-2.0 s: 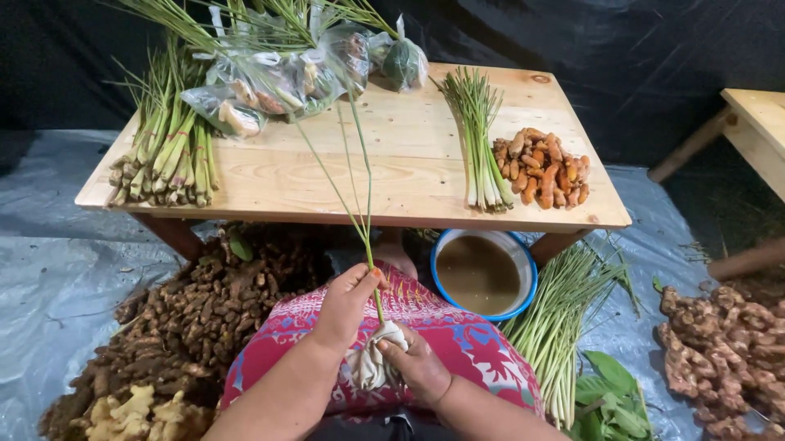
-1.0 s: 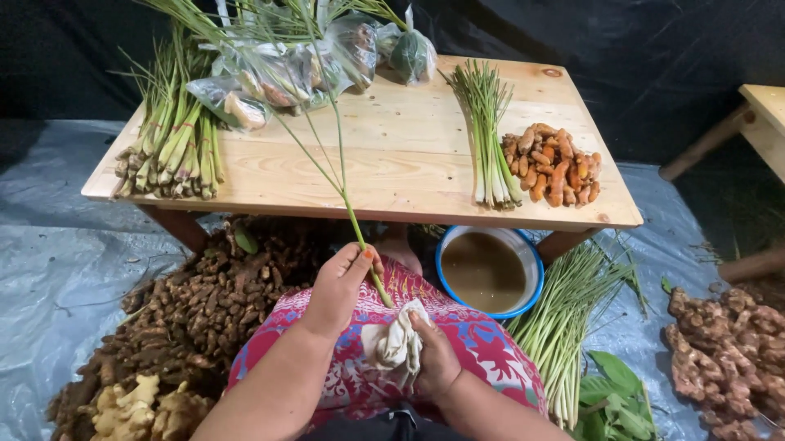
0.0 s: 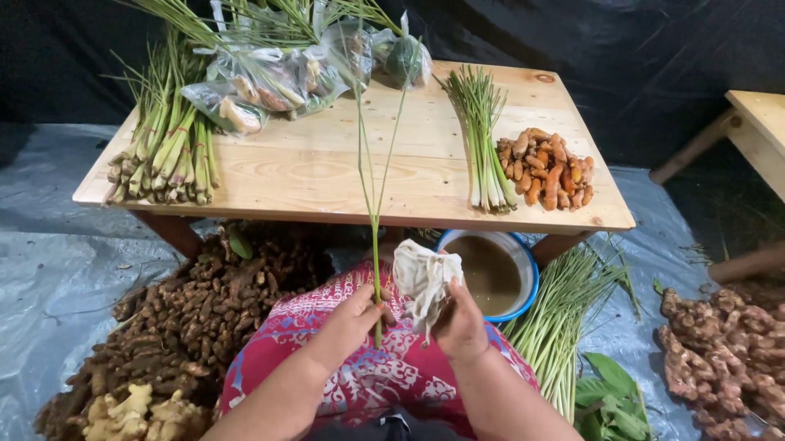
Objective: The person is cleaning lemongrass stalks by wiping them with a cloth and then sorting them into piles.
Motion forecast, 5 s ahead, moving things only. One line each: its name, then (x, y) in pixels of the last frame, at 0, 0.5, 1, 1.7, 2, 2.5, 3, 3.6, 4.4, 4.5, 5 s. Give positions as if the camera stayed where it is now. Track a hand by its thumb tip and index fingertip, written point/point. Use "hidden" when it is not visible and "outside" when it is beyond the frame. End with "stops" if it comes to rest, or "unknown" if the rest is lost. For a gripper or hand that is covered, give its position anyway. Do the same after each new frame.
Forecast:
lemongrass stalk: (374, 224) (420, 268) (417, 315) (322, 283) (361, 251) (401, 238) (376, 246) (382, 223) (367, 205) (368, 200) (395, 210)
white wiping cloth: (423, 281) (392, 312) (449, 277) (564, 260) (403, 315) (384, 330) (392, 338) (404, 336) (409, 353) (413, 339) (410, 342)
left hand: (381, 308)/(392, 297) (379, 361)/(390, 362) (317, 415)/(325, 415) (281, 393)/(294, 393) (360, 348)/(375, 346) (380, 361)/(388, 367) (369, 319)/(378, 308) (395, 293)/(401, 290) (400, 287)/(404, 286) (400, 288)/(403, 286) (407, 289)/(412, 289)
right hand: (447, 287)/(431, 262) (404, 305)/(393, 293) (468, 266)/(459, 248) (603, 255)/(586, 226) (431, 303)/(415, 288) (394, 314)/(387, 309) (385, 333)/(379, 326) (399, 332)/(394, 328) (421, 322)/(412, 318) (424, 318)/(415, 312) (414, 323)/(408, 319)

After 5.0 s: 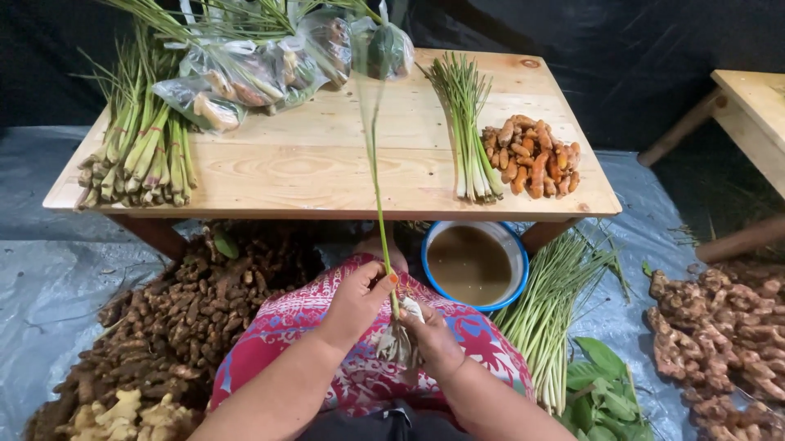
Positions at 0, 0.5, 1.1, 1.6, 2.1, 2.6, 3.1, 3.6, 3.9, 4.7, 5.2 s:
lemongrass stalk: (378, 202) (405, 169) (471, 128) (466, 129) hidden hidden hidden hidden hidden hidden hidden
lemongrass stalk: hidden hidden hidden hidden hidden hidden hidden hidden (612, 294) (399, 258) (396, 236)
white wiping cloth: (400, 334) (395, 345) (398, 345) (401, 342) (399, 340) (421, 328) (537, 359) (548, 366) (555, 372) (417, 348) (389, 292)
left hand: (393, 282)/(398, 282) (415, 251)/(420, 235) (473, 179)/(469, 159) (467, 164)/(465, 154) (464, 159)/(469, 146) (444, 221)/(454, 236) (376, 288)/(385, 298) (367, 305)/(380, 313) (369, 307)/(382, 314) (396, 310)/(402, 309) (381, 316)/(395, 300)
right hand: (403, 315)/(397, 311) (399, 321)/(394, 320) (403, 317)/(395, 319) (404, 313)/(395, 311) (405, 310)/(395, 309) (432, 295)/(422, 298) (534, 319)/(533, 318) (533, 340)/(534, 345) (569, 334)/(566, 336) (405, 331)/(404, 326) (400, 306)/(400, 264)

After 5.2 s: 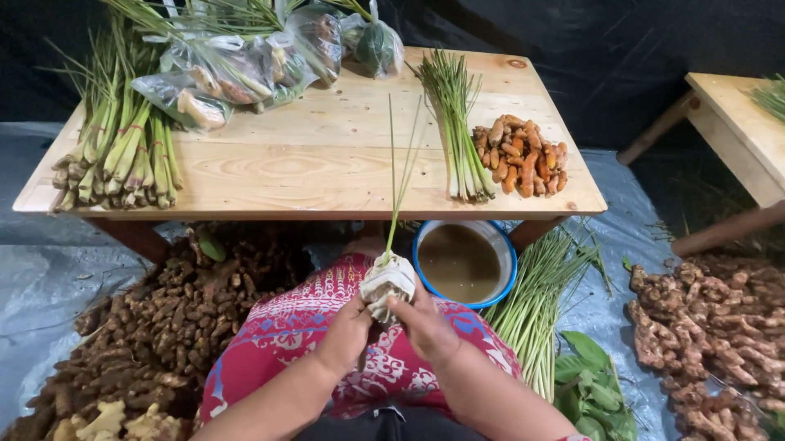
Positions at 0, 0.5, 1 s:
lemongrass stalk: (392, 230) (375, 228) (387, 228)
white wiping cloth: (386, 285) (402, 290) (402, 292)
left hand: (378, 309)/(392, 293) (364, 299)/(372, 298) (366, 307)/(374, 288)
right hand: (399, 299)/(397, 257) (417, 284)/(402, 264) (430, 261)/(404, 245)

